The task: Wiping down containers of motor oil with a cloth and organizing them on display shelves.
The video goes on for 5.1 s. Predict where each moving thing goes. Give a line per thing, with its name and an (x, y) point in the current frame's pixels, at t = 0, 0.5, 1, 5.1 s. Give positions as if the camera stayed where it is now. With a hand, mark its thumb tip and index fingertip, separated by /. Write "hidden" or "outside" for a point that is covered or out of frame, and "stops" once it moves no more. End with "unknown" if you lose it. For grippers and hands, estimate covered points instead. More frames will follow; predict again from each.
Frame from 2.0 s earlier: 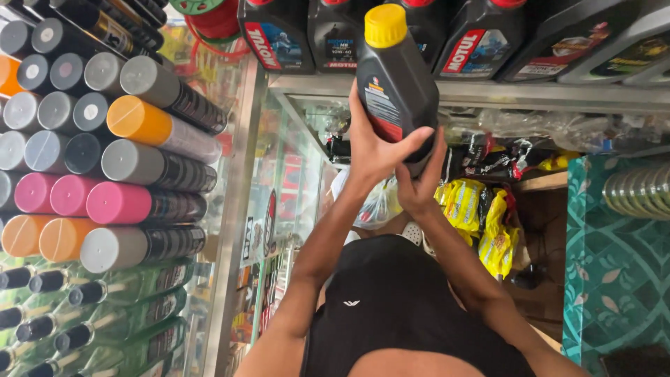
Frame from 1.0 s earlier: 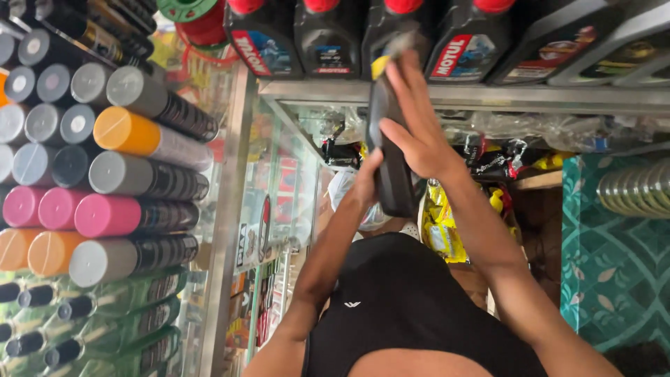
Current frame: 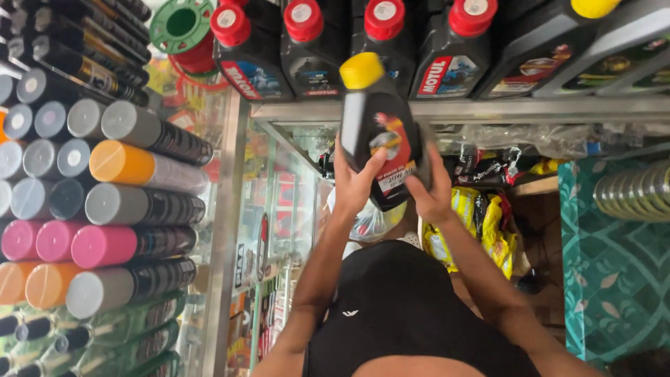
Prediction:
black oil bottle with yellow cap: (381, 131) (340, 136) (349, 158) hidden
dark gray wiping cloth: (424, 157) (388, 158) (401, 171) (381, 163)
left hand: (397, 157)/(367, 127) (349, 157)/(317, 142) (365, 191)/(322, 166) (383, 236)/(353, 223)
right hand: (406, 180)/(430, 142) (368, 201)/(380, 164) (390, 185)/(393, 165) (362, 167)/(339, 176)

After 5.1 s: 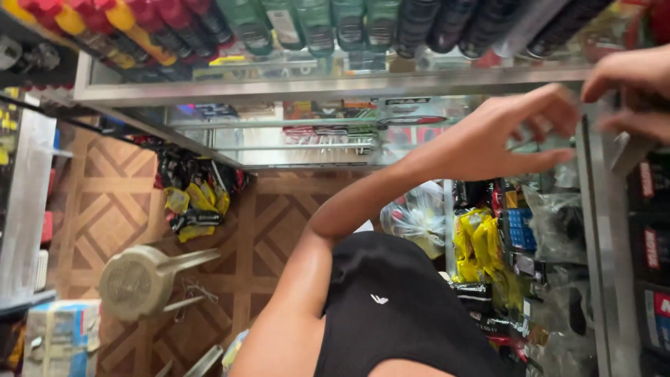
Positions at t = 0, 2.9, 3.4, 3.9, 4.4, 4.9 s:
black oil bottle with yellow cap: hidden hidden hidden outside (625, 126) (609, 111)
dark gray wiping cloth: (631, 150) hidden hidden hidden (625, 122) (649, 83)
left hand: (566, 161)/(572, 124) (612, 201)/(636, 198) outside (666, 201)/outside (564, 140)/(583, 144) (553, 114)/(573, 125)

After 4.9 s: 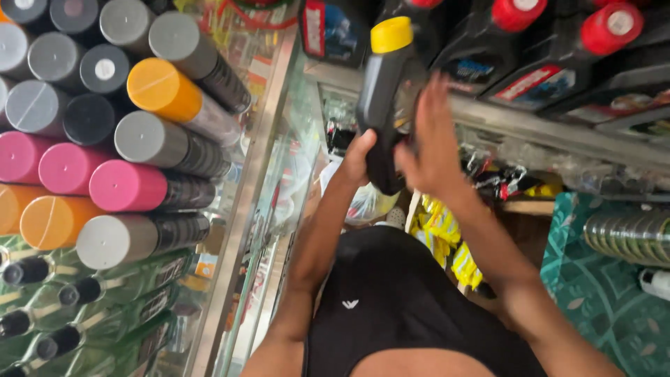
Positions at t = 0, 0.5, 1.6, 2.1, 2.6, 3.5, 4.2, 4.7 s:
black oil bottle with yellow cap: (389, 105) (357, 102) (397, 167) (405, 180) (454, 155) (418, 174) (366, 233) (339, 258)
dark gray wiping cloth: (410, 105) (362, 120) (477, 168) (560, 182) (498, 176) (460, 185) (380, 262) (342, 322)
left hand: (369, 137)/(383, 127) (337, 126)/(356, 116) (375, 187)/(392, 164) (391, 208)/(399, 176) (419, 161)/(453, 157) (398, 186)/(413, 181) (348, 243)/(370, 238) (320, 274)/(343, 263)
right hand: (393, 152)/(412, 98) (356, 155)/(361, 110) (519, 149)/(493, 120) (622, 166)/(600, 121) (494, 194)/(518, 155) (456, 204)/(466, 158) (379, 282)/(384, 240) (346, 335)/(343, 296)

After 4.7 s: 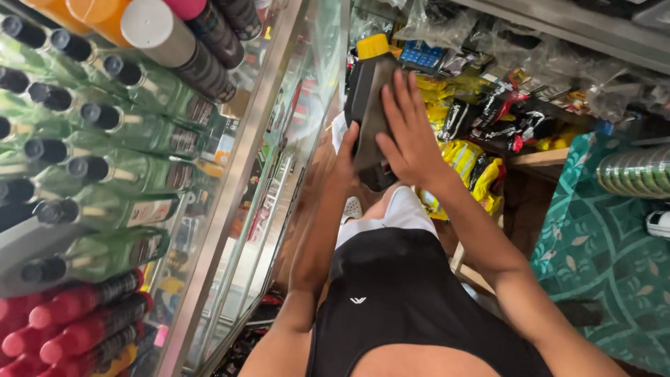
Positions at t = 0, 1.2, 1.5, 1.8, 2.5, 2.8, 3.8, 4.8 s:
black oil bottle with yellow cap: (372, 110) (399, 78) (423, 72) (431, 17) (464, 9) (479, 29) outside outside
dark gray wiping cloth: (377, 120) (400, 106) (446, 44) (454, 70) (508, 59) outside outside outside
left hand: (352, 121)/(375, 120) (377, 89)/(395, 85) (396, 82)/(416, 76) (404, 42)/(414, 34) (433, 18)/(454, 21) (457, 33)/(478, 36) outside/(454, 8) outside
right hand: (378, 136)/(383, 89) (392, 137)/(406, 84) (433, 78)/(470, 6) (449, 102)/(455, 47) (496, 93)/(520, 36) outside (452, 24)/outside (446, 36)/outside

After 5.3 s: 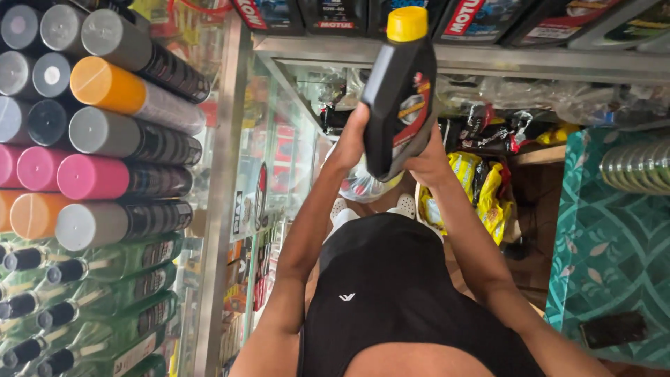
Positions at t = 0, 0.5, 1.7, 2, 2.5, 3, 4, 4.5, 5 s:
black oil bottle with yellow cap: (399, 96) (444, 99) (435, 103) (435, 99) (420, 90) (422, 110) (416, 130) (424, 125) (422, 112)
dark gray wiping cloth: (417, 141) (454, 145) (455, 142) (454, 140) (435, 147) (456, 101) (412, 131) (410, 136) (409, 112)
left hand: (365, 108)/(383, 103) (307, 246)/(313, 266) (319, 259)/(321, 292) (323, 246)/(324, 280) (393, 127)/(400, 114) (391, 132)/(419, 130) (395, 144)/(418, 144) (409, 161)/(418, 145) (385, 135)/(412, 131)
right hand: (392, 175)/(419, 104) (424, 174)/(436, 125) (428, 168)/(433, 122) (426, 171)/(435, 118) (416, 167)/(431, 120) (405, 128)/(484, 53) (397, 133)/(414, 74) (422, 142)/(406, 102) (394, 156)/(402, 113)

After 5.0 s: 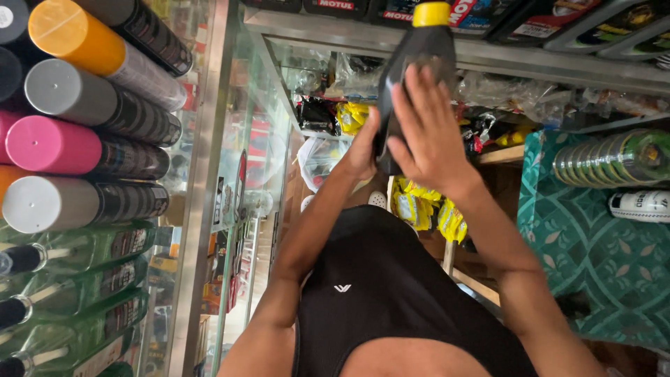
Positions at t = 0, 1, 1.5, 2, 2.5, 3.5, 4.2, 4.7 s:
black oil bottle with yellow cap: (412, 89) (391, 66) (389, 92) (388, 79) (396, 60) (407, 71) (478, 86) (472, 75)
dark gray wiping cloth: (403, 84) (414, 64) (428, 46) (384, 64) (398, 48) (412, 132) (526, 57) (485, 89)
left hand: (375, 112)/(402, 109) (346, 92)/(377, 84) (359, 112)/(376, 111) (352, 92)/(386, 87) (352, 86)/(386, 79) (405, 117)/(392, 91) (464, 113)/(446, 76) (471, 85)/(432, 55)
right hand: (387, 131)/(398, 84) (358, 110)/(359, 71) (364, 82)/(374, 28) (381, 91)/(392, 34) (392, 83)/(408, 26) (420, 130)/(440, 99) (538, 52)/(538, 10) (489, 89)/(486, 61)

